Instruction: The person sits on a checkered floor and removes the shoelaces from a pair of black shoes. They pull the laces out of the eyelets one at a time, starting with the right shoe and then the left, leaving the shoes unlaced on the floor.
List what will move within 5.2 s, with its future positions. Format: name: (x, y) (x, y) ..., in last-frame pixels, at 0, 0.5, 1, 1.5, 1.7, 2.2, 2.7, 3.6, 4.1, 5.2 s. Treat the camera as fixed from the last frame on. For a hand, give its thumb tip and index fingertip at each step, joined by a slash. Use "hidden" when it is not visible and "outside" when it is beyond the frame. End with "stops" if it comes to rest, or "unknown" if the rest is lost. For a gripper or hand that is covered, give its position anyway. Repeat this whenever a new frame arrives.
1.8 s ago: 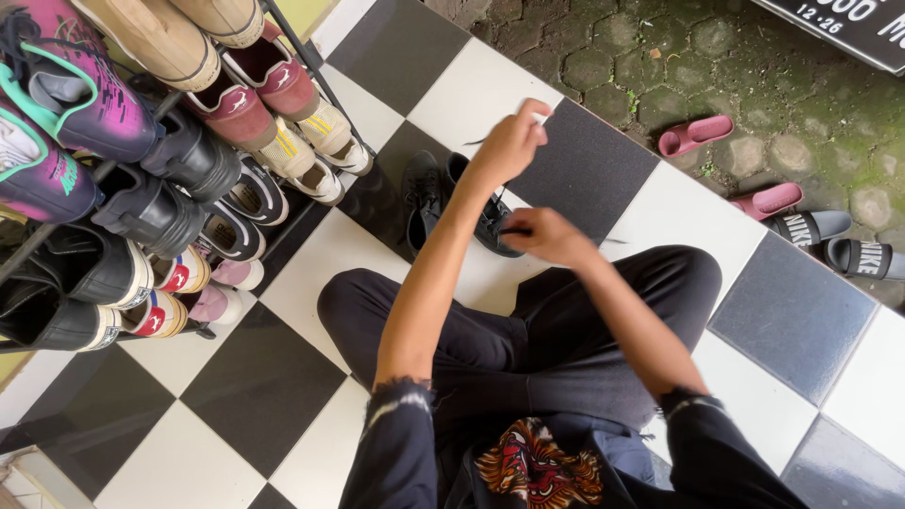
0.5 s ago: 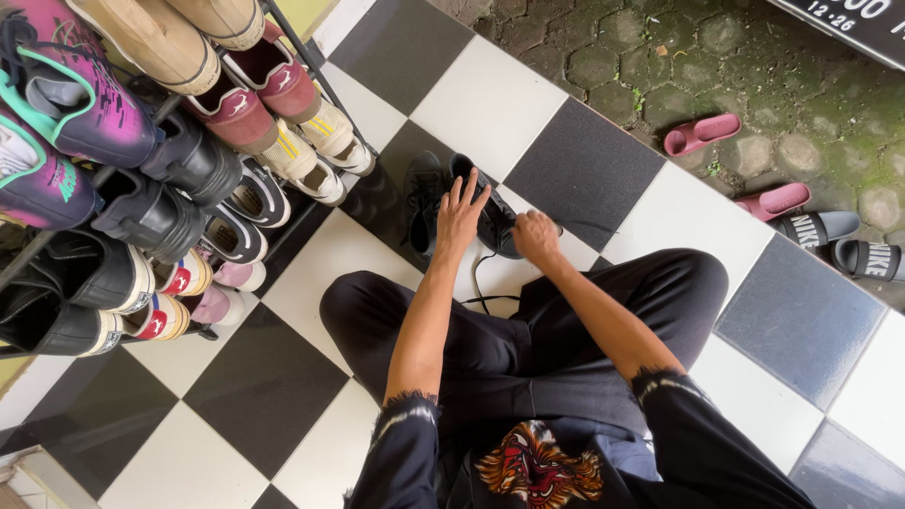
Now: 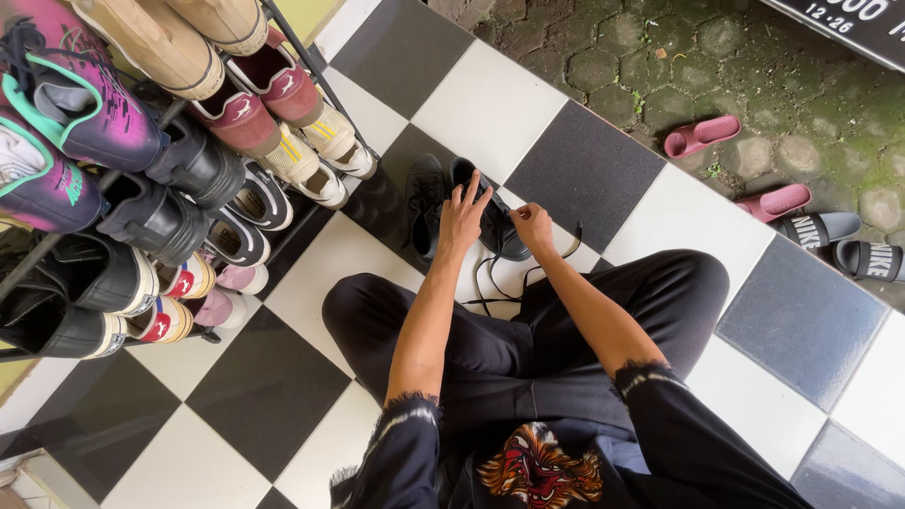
black shoelace: (509, 269) (506, 264) (508, 261) (525, 214) (536, 209) (556, 209) (547, 227) (547, 229) (540, 196) (556, 182)
left hand: (467, 216)/(489, 188) (468, 219)/(485, 194) (472, 219)/(482, 194) (473, 222)/(480, 194) (473, 222)/(480, 194) (468, 217)/(478, 197) (476, 215)/(479, 210) (471, 221)/(478, 216) (471, 220)/(478, 215) (481, 232)/(492, 228)
right hand: (511, 210)/(517, 214) (511, 215)/(512, 218) (517, 215)/(515, 227) (567, 188)/(567, 201) (596, 179)/(588, 195) (642, 162)/(635, 159) (578, 207)/(593, 213) (561, 219)/(553, 227) (599, 116)/(592, 117) (507, 245)/(511, 238)

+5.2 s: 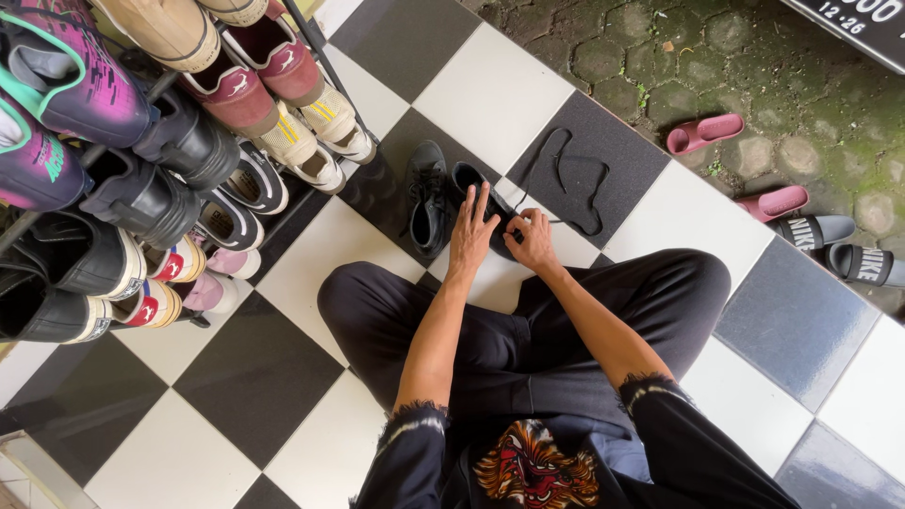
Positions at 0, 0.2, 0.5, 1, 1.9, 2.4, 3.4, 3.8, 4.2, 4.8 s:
black sneaker: (495, 216) (497, 222) (498, 220) (495, 216) (492, 193) (504, 194) (512, 198) (516, 196) (511, 197) (502, 201)
black shoelace: (560, 177) (564, 182) (556, 198) (559, 233) (564, 201) (561, 198) (585, 175) (590, 200) (584, 204) (555, 214)
left hand: (482, 224)/(492, 220) (484, 224)/(490, 223) (482, 223)/(489, 223) (471, 215)/(481, 208) (490, 245)/(506, 210) (498, 243)/(497, 225) (475, 132)/(475, 129) (516, 181)/(523, 169) (501, 201)/(514, 181) (482, 186)/(483, 173)
right hand: (507, 238)/(512, 232) (508, 243)/(519, 244) (535, 235)/(553, 250) (578, 245)/(580, 243) (513, 220)/(518, 220) (548, 216)/(548, 214) (529, 210)/(528, 203) (482, 279)/(469, 266) (537, 220)/(540, 198) (539, 234)/(543, 228)

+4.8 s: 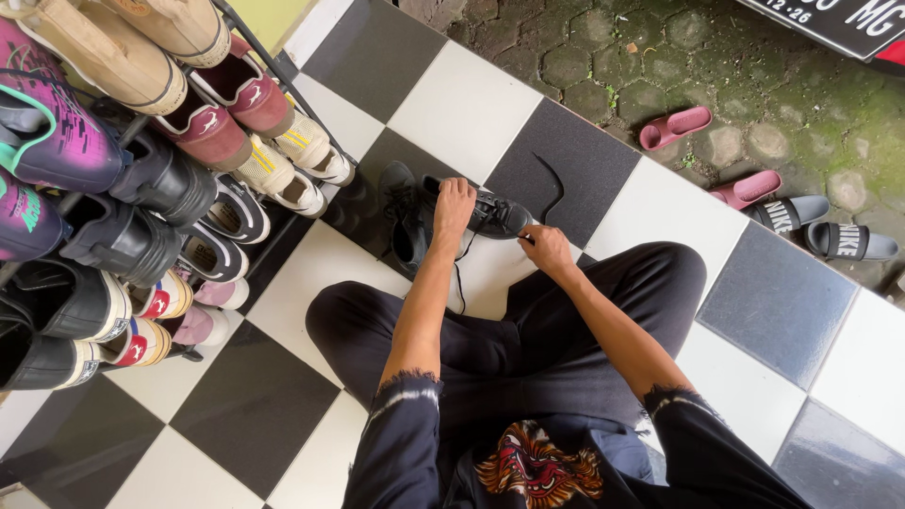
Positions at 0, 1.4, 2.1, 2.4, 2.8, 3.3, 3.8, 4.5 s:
black sneaker: (481, 211) (488, 231) stops
black shoelace: (534, 219) (538, 226) (556, 184) (552, 192) (538, 213) (557, 198) (547, 200) (550, 197)
left hand: (462, 198)/(461, 185) (485, 237)/(489, 220) stops
right hand: (520, 240)/(524, 233) (535, 211)/(533, 216) (634, 129)/(632, 150) (631, 138)/(624, 143) (535, 202)/(537, 183) (506, 207)/(509, 204) (530, 201)/(534, 197) (533, 236)/(539, 228)

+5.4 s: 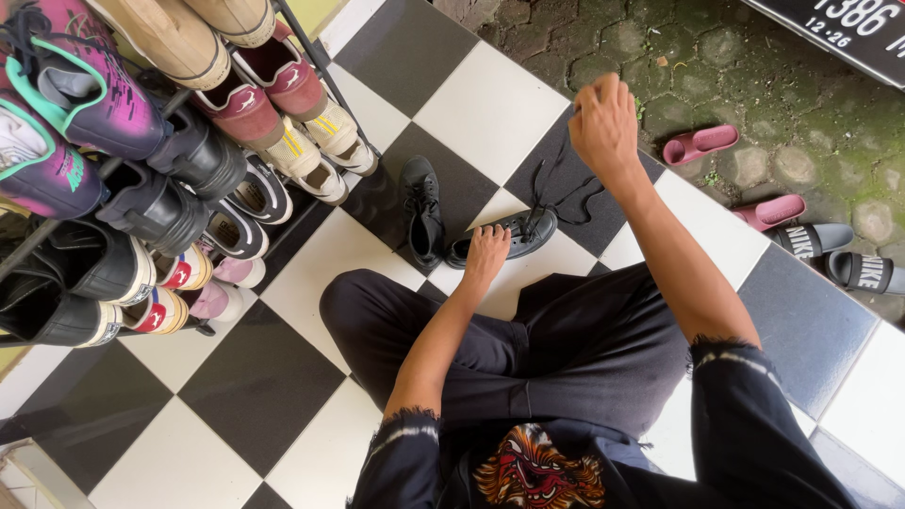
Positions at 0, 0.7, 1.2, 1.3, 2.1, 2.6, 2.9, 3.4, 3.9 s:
black shoelace: (556, 191) (549, 199) (549, 198) (549, 199) (547, 205) (543, 205) (543, 205) (550, 223) (573, 217)
left hand: (500, 240)/(505, 226) (500, 237)/(502, 227) (505, 238)/(505, 225) (504, 238)/(506, 224) (493, 203)/(485, 204) (514, 233)/(515, 228) (508, 237)/(509, 235) stops
right hand: (587, 111)/(587, 107) (525, 225)/(522, 218) (541, 225)/(528, 190) (543, 217)/(527, 182) (543, 218)/(531, 207) (531, 244)/(531, 239) (531, 253)/(540, 244) (557, 261)/(570, 257) (616, 232)/(630, 237)

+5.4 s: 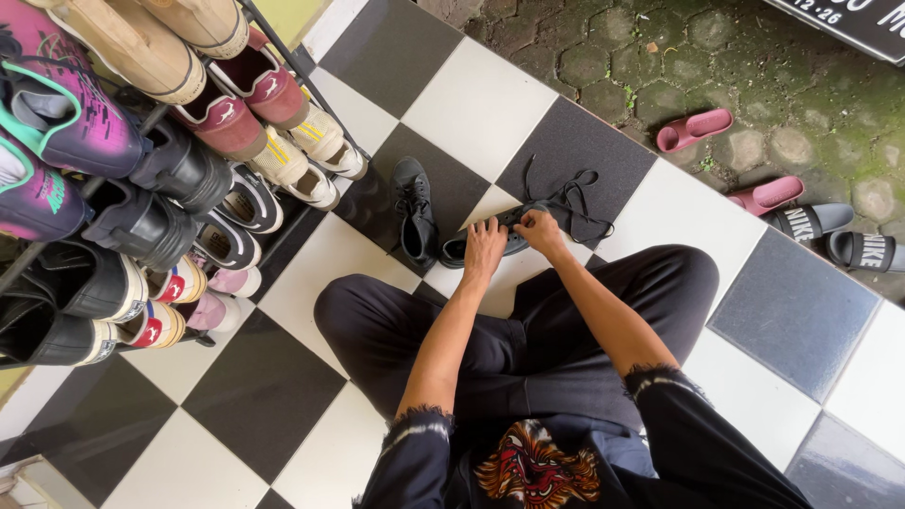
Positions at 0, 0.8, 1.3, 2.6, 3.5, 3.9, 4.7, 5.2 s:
black shoelace: (568, 202) (566, 215) (569, 216) (518, 212) (554, 195) (670, 146) (650, 162) (571, 206)
left hand: (497, 233)/(497, 231) (490, 230)/(483, 225) (495, 215)/(497, 208) (509, 189)/(449, 158) (488, 235)/(485, 219) (487, 240)/(481, 217) (482, 236)/(468, 220) (507, 239)/(490, 208)
right hand: (514, 224)/(523, 222) (624, 180)/(631, 185) (512, 232)/(516, 209) (520, 212)/(523, 219) (643, 150)/(639, 153) (839, 95)/(823, 119) (844, 39)/(825, 55) (516, 211)/(526, 184)

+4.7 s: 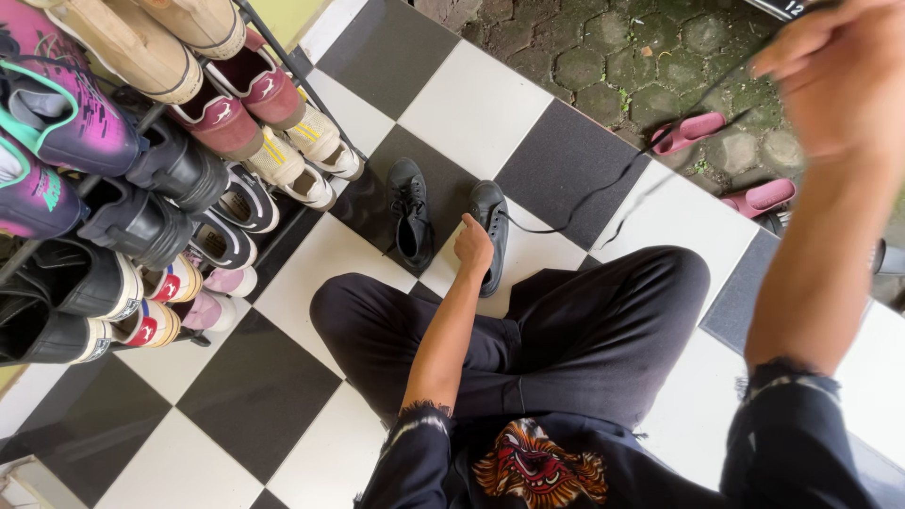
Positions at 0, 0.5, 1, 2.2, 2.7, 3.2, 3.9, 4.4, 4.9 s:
black sneaker: (489, 238) (483, 229) (483, 229) (495, 225) (495, 225) (495, 225) (495, 225) (490, 210) (505, 188)
black shoelace: (643, 156) (565, 202) (569, 201) (588, 146) (567, 100) (609, 109) (552, 171) (528, 170) (536, 167)
left hand: (478, 233)/(463, 218) (503, 236)/(485, 205) (487, 232)/(485, 215) (546, 34)/(562, 52) outside/(603, 4) outside (530, 137)/(526, 140) (503, 206)/(465, 209) (517, 194)/(506, 199)
right hand: (834, 29)/(816, 46) (511, 208)/(521, 180) (521, 197)/(524, 197) (578, 135)/(574, 112) (523, 144)/(529, 122) (663, 114)/(646, 132) (572, 154)/(586, 159) (523, 217)/(528, 214) (532, 199)/(540, 203)

